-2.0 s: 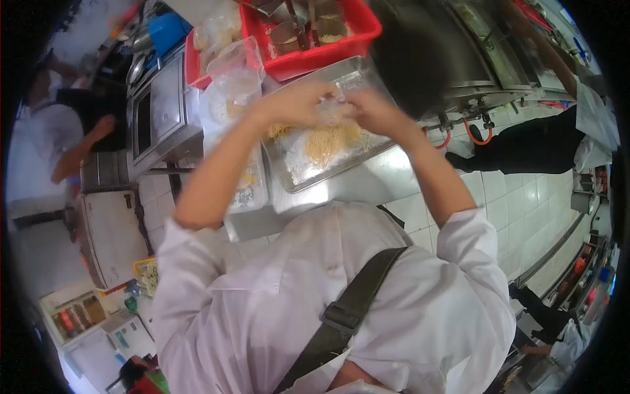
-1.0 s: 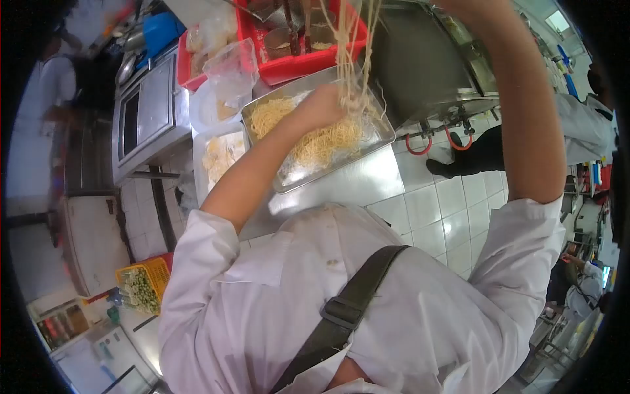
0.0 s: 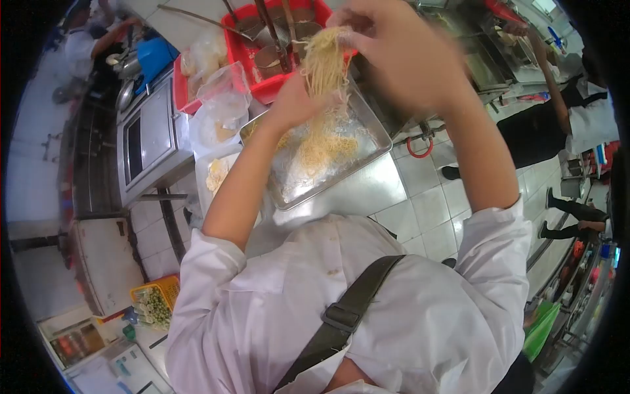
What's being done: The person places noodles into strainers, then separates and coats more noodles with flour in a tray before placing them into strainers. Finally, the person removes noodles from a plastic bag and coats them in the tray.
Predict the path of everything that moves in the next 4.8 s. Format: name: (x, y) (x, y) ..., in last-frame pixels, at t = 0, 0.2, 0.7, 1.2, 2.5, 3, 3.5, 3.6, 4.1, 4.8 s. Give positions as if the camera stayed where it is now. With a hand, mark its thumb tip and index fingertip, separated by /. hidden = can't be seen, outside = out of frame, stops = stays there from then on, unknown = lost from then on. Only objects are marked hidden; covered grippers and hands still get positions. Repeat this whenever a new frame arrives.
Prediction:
bunch of yellow noodles: (323, 108) (325, 128) (327, 148) (332, 141) (351, 156) (343, 147) (345, 165) (345, 161) (335, 162) (265, 104)
left hand: (348, 95)/(343, 74) (324, 65)/(326, 62) (308, 34)/(319, 10) (329, 152)/(320, 147) (330, 140)/(333, 134) (295, 151)/(300, 153) (307, 150)/(309, 155) (308, 149)/(310, 154) (308, 153)/(308, 154) (245, 82)/(259, 76)
right hand: (344, 25)/(340, 25) (346, 3)/(338, 6) (333, 105)/(334, 92) (332, 115)/(342, 95) (357, 145)/(347, 122) (348, 164)/(336, 144) (353, 168)/(346, 154) (344, 148)/(346, 135) (337, 166)/(344, 145) (319, 117)/(307, 80)

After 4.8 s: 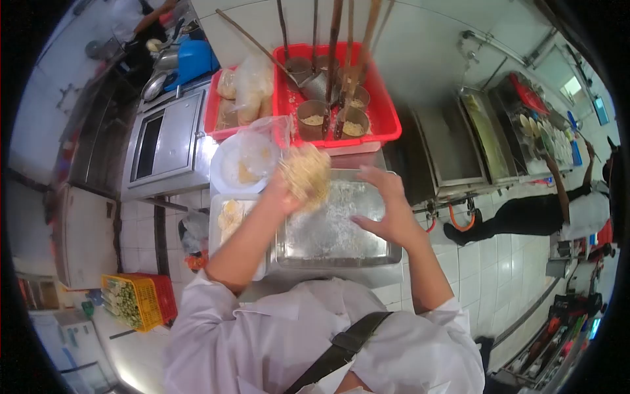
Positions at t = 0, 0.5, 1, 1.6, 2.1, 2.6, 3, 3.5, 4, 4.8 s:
bunch of yellow noodles: (306, 175) (300, 77) hidden hidden hidden hidden hidden hidden hidden hidden
bunch of yellow noodles: (301, 193) (301, 193) (301, 193) (301, 193) (301, 193) (301, 193) (301, 193) (301, 193) (301, 193) (314, 192)
perforated strainer with long wooden handle: hidden hidden (376, 56) (376, 56) (329, 56) (387, 41) (400, 71) (410, 93) (388, 80) (355, 122)
metal noodle strainer with wooden handle: (352, 123) (352, 123) (352, 123) (352, 123) (352, 123) (352, 123) (352, 123) (366, 120) (341, 113) (332, 125)
metal noodle strainer with wooden handle: (355, 98) (355, 98) (355, 98) (355, 98) (355, 98) (355, 98) (355, 98) (360, 95) (333, 85) (334, 99)
perforated strainer with thin wooden handle: (315, 86) (315, 86) (331, 85) (330, 72) (309, 81) (305, 87) stops
left hand: (292, 145)/(307, 143) (315, 66)/(309, 67) (313, 77)/(313, 76) (292, 22)/(289, 23) (288, 37)/(283, 39) (290, 83)/(287, 84) (327, 41)/(329, 44) (390, 40)/(390, 34) (343, 33)/(333, 37) (315, 194)/(317, 178)
right hand: (359, 212)/(361, 177) (390, 223)/(393, 208) (395, 222)/(396, 212) (424, 85)/(429, 61) (423, 48)/(420, 42) (493, 46)/(482, 33) (502, 68)/(492, 57) (504, 83)/(491, 69) (478, 62)/(458, 47) (371, 116)/(351, 107)

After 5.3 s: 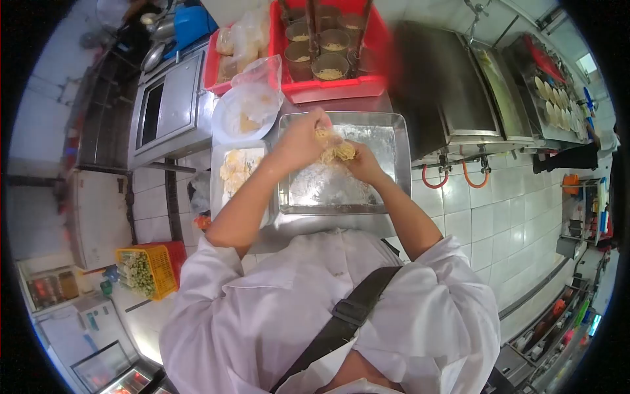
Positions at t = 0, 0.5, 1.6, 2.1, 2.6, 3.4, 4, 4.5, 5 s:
bunch of yellow noodles: (333, 148) (356, 140) (336, 160) (346, 164) (351, 161) (355, 151) (359, 132) (341, 164) (358, 146)
left hand: (340, 141)/(325, 124) (346, 159)/(343, 148) (316, 149)/(316, 125) (331, 149)/(332, 139) (343, 164)/(341, 150) (341, 155)/(345, 131) (329, 136)/(328, 124) (343, 169)/(344, 161) (331, 128)/(338, 107)
right hand: (335, 161)/(329, 144) (379, 127)/(362, 105) (358, 152)/(360, 143) (351, 151)/(352, 135) (354, 160)/(355, 148) (370, 144)/(354, 121) (380, 143)/(380, 126) (345, 177)/(346, 169) (374, 143)/(365, 136)

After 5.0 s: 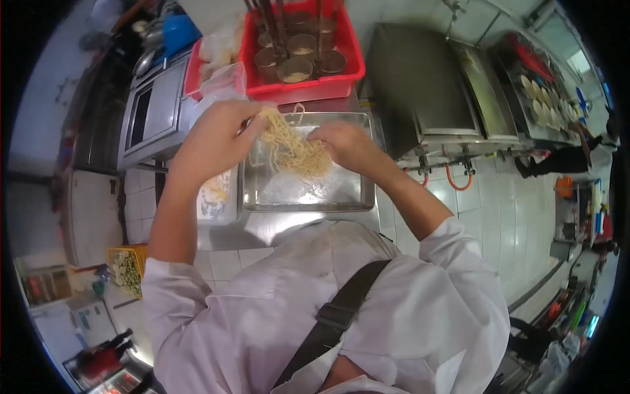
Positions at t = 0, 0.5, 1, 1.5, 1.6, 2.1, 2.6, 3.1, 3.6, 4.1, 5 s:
bunch of yellow noodles: (294, 148) (304, 171) (286, 157) (285, 170) (295, 158) (289, 161) (311, 132) (291, 143) (291, 140) (290, 158) (289, 146)
left hand: (258, 132)/(267, 113) (287, 155)/(293, 145) (253, 136)/(254, 128) (266, 124)/(265, 111) (284, 156)/(286, 144) (248, 127)/(251, 104) (317, 152)/(314, 135) (259, 117)/(254, 107) outside (248, 100)/(239, 92) outside
right hand: (318, 145)/(308, 138) (325, 108)/(304, 92) (323, 147)/(317, 143) (308, 117)/(286, 108) (305, 97)/(284, 90) (308, 155)/(310, 148) (311, 92)/(294, 88) (310, 161)/(312, 155) (326, 150)/(325, 141) (304, 119)/(302, 93) (305, 159)/(308, 148)

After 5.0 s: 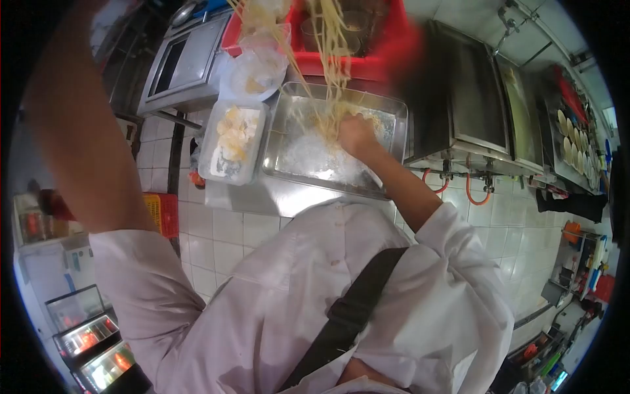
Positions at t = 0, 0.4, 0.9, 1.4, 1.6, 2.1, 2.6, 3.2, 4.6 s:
bunch of yellow noodles: (337, 108) (352, 108) (333, 126) (344, 176) (341, 160) (332, 151) (350, 162) (334, 131) (378, 54)
right hand: (340, 132)/(344, 122) (360, 50)/(362, 47) (354, 115)/(358, 106) (330, 152)/(328, 139) (341, 159)/(347, 140) (350, 165)/(357, 150) (343, 177)/(346, 155) (366, 116)/(361, 106) (385, 11)/(380, 7)

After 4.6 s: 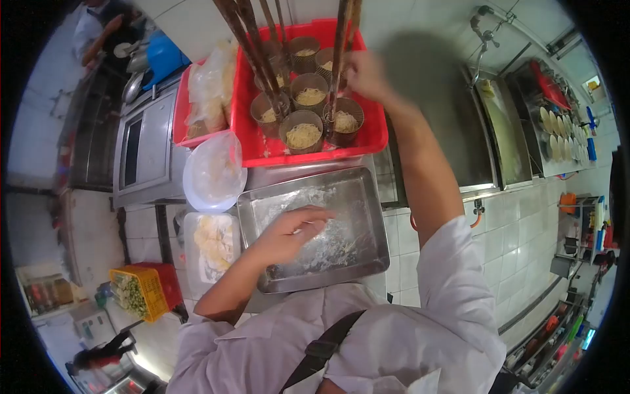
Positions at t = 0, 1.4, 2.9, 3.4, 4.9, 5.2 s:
clear plastic bag of noodles: (211, 87) (213, 81) (221, 85) (210, 91) (251, 295) (288, 303)
left hand: (324, 223)/(334, 213) (219, 100)/(211, 84) (192, 88)/(191, 80) (194, 83)/(200, 83) (200, 276)/(209, 270) (277, 314)/(255, 296)
right hand: (346, 74)/(339, 68) (285, 162)/(296, 143) (274, 186)/(283, 147) (278, 186)/(282, 144) (270, 288)/(256, 264) (305, 286)/(296, 283)

